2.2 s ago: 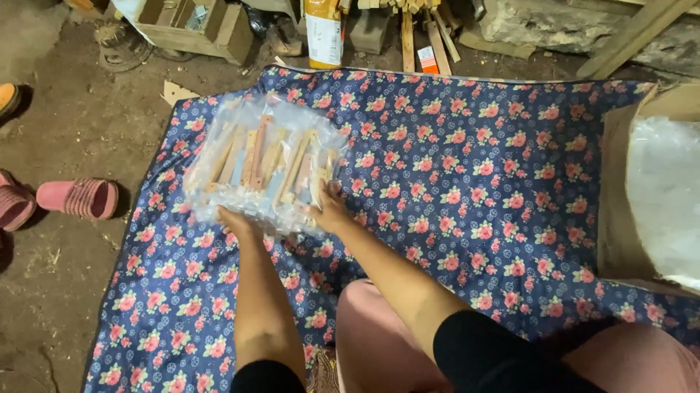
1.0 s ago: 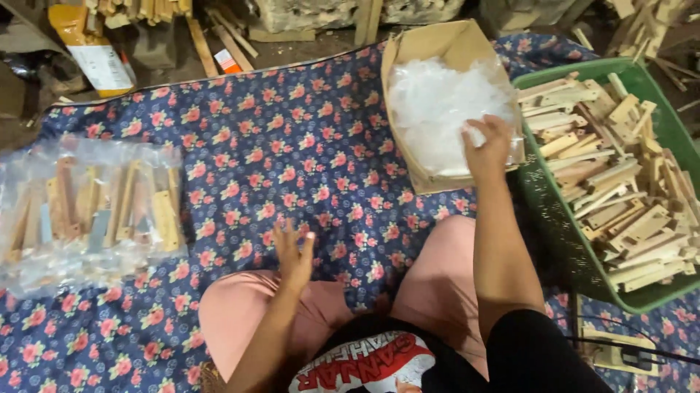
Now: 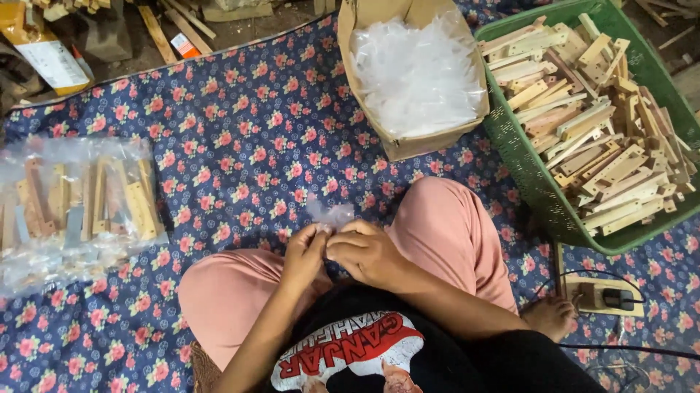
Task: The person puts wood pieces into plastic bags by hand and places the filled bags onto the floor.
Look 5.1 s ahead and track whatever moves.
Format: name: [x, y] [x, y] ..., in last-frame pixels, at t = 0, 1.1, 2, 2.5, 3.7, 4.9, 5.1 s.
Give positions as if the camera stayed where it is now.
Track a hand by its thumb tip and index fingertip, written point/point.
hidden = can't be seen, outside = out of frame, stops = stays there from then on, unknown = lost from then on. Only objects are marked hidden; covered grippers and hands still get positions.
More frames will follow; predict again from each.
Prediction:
clear plastic bag: [329, 216] [315, 213] [352, 186] [345, 179] [318, 193] [318, 212] [322, 217]
pair of wood pieces: hidden hidden hidden hidden [475, 145] [338, 217] [322, 209]
left hand: [329, 229]/[335, 233] [288, 205]/[296, 198] [335, 179]/[337, 171] [324, 176]/[326, 167] [295, 183]/[297, 177] [298, 193]/[301, 189] [301, 196]/[306, 190]
right hand: [329, 251]/[326, 251] [329, 216]/[331, 215] [586, 133]/[598, 126] [580, 140]/[584, 138] [510, 180]/[515, 162] [356, 220]/[342, 212] [331, 216]/[317, 208]

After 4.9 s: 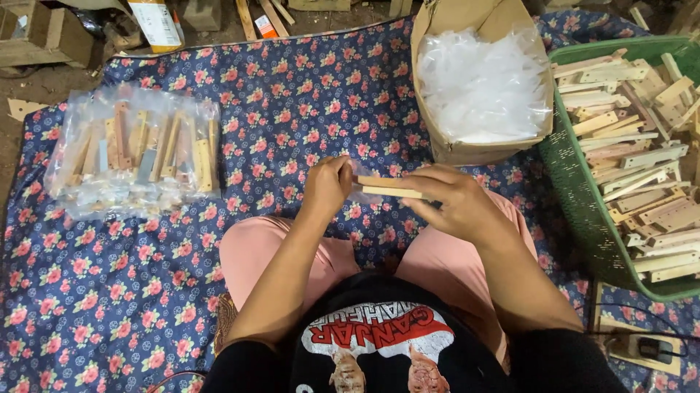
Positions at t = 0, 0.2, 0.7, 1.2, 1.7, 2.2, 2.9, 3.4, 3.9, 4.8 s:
clear plastic bag: [364, 188] [367, 193] [338, 174] [332, 163] [363, 169] [350, 163] [366, 156] [376, 167] [371, 170] [321, 171]
pair of wood pieces: [392, 188] [376, 179] [362, 183] [347, 188] [347, 199] [342, 194] [354, 184] [363, 186] [359, 181] [311, 189]
left hand: [351, 166]/[353, 163] [353, 169]/[358, 165] [330, 160]/[338, 159] [297, 182]/[303, 150] [364, 247]/[372, 221] [360, 227]/[358, 224] [357, 246]/[354, 230] [360, 242]/[346, 217] [339, 218]/[333, 205] [319, 220]/[309, 207]
right hand: [407, 195]/[397, 183] [383, 187]/[372, 176] [344, 181]/[338, 164] [336, 169]/[340, 167] [376, 104]/[394, 114] [368, 161]/[388, 98] [359, 182]/[358, 167] [372, 180]/[373, 169] [375, 171]/[380, 158] [336, 139]/[337, 131]

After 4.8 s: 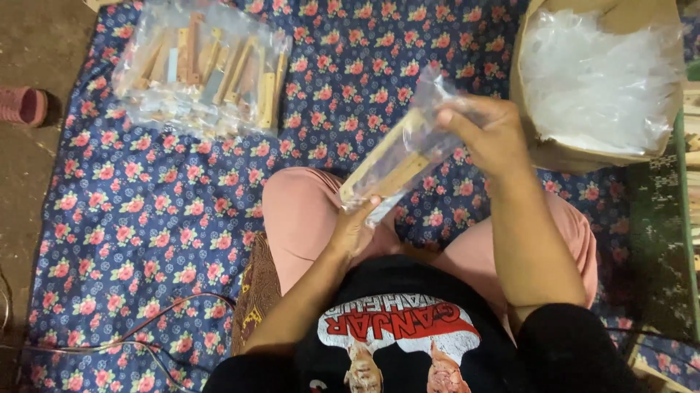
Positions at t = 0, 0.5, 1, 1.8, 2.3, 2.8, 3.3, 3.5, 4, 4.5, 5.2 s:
clear plastic bag: [402, 147] [342, 109] [303, 86] [287, 78] stops
pair of wood pieces: [388, 164] [340, 120] [298, 97] [284, 87] stops
clear plastic bag: hidden hidden hidden hidden hidden hidden [694, 35] [654, 59] [642, 40] [473, 135] [435, 177]
left hand: [381, 196]/[372, 180] [347, 147]/[310, 123] [284, 120]/[279, 119] [249, 113]/[236, 115] [274, 98]/[255, 86] [369, 126]/[358, 102] [422, 161]/[421, 137] [493, 140]/[483, 93] outside [475, 166]/[462, 175] [428, 186]/[422, 175]
right hand: [436, 117]/[439, 108] [324, 68]/[319, 64] [306, 28]/[304, 27] [396, 57]/[400, 40] [593, 83]/[608, 63] [679, 45]/[677, 40] [687, 51]/[692, 44] [667, 57]/[670, 51] [686, 89]/[690, 80] [474, 158]/[477, 162] [448, 188]/[450, 184]

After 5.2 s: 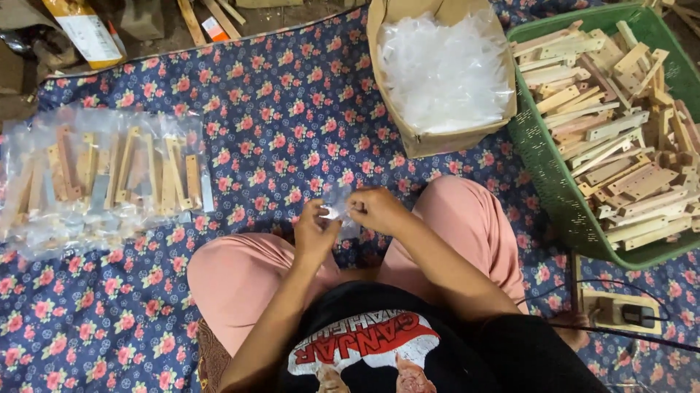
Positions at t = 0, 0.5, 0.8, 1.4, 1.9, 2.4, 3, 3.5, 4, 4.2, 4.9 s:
clear plastic bag: [340, 207] [356, 199] [407, 198] [426, 163] [420, 158] [405, 164] [283, 148] [300, 182] [318, 181] [330, 183] [318, 176]
pair of pale wood pieces: hidden hidden hidden [654, 120] [645, 100] [684, 125] [381, 205] [362, 187] [336, 179] [332, 179] [317, 178]
left hand: [339, 217]/[330, 210] [348, 202]/[343, 186] [393, 188]/[399, 173] [412, 152]/[417, 144] [407, 150]/[402, 142] [390, 157]/[388, 145] [264, 143]/[267, 136] [308, 178]/[310, 171] [328, 169]/[330, 162] [320, 163]/[325, 158] [293, 169]/[303, 155]
right hand: [354, 213]/[354, 209] [373, 195]/[366, 190] [447, 184]/[440, 168] [602, 129]/[610, 127] [592, 98]/[593, 114] [640, 118]/[650, 121] [399, 216]/[395, 211] [387, 200]/[384, 186] [344, 192]/[335, 184] [335, 181]/[323, 171] [328, 188]/[330, 184]

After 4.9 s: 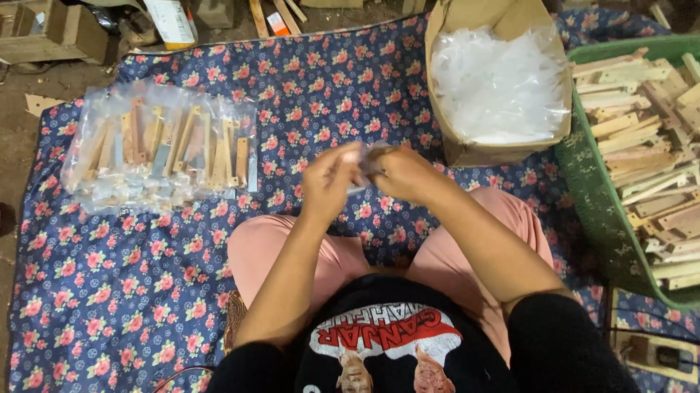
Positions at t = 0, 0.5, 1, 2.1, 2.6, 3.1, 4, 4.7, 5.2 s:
clear plastic bag: [366, 166] [361, 153] [371, 193] [363, 177] [338, 169] [333, 153] [297, 170] [294, 188] [340, 185]
pair of pale wood pieces: [367, 167] [357, 165] [358, 194] [352, 208] [347, 195] [342, 176] [305, 195] [299, 206] [322, 203]
left hand: [347, 154]/[357, 142] [316, 195]/[328, 177] [336, 238]/[324, 203] [334, 239]/[341, 207] [373, 236]/[366, 206] [363, 200]/[358, 183] [311, 186]/[312, 183] [299, 191]/[298, 187] [346, 239]/[342, 224]
right hand: [373, 180]/[376, 176] [403, 152]/[394, 138] [416, 187]/[411, 162] [374, 157]/[392, 158] [296, 164]/[306, 158] [283, 135]/[288, 127] [342, 185]/[338, 168] [339, 212]/[338, 201] [330, 131]/[329, 127]

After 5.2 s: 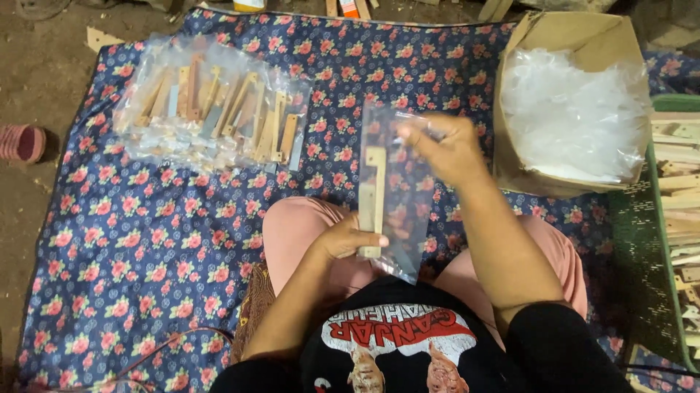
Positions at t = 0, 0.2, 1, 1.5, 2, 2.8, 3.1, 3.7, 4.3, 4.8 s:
clear plastic bag: [394, 188] [389, 170] [261, 112] [271, 107] [271, 107] [271, 107] [271, 107] [271, 107] hidden hidden
pair of pale wood pieces: [372, 202] [369, 186] [247, 115] [269, 109] [269, 109] [269, 109] [269, 109] [269, 109] hidden hidden
clear plastic bag: hidden hidden hidden hidden hidden [611, 102] [483, 229] [490, 211] [446, 195] [428, 196]
left hand: [394, 246]/[392, 229] [373, 238]/[371, 225] [248, 127]/[236, 131] [275, 150]/[248, 132] [338, 162]/[314, 136] [383, 172]/[365, 137] [472, 223]/[488, 205] [446, 206]/[446, 203] [417, 179]/[416, 173] [403, 173]/[398, 168]
right hand: [405, 133]/[405, 129] [414, 101]/[414, 99] [289, 93]/[298, 67] [306, 156]/[306, 131] [484, 182]/[486, 174] [611, 121]/[621, 114] [518, 231]/[514, 221] [506, 234]/[515, 220] outside outside

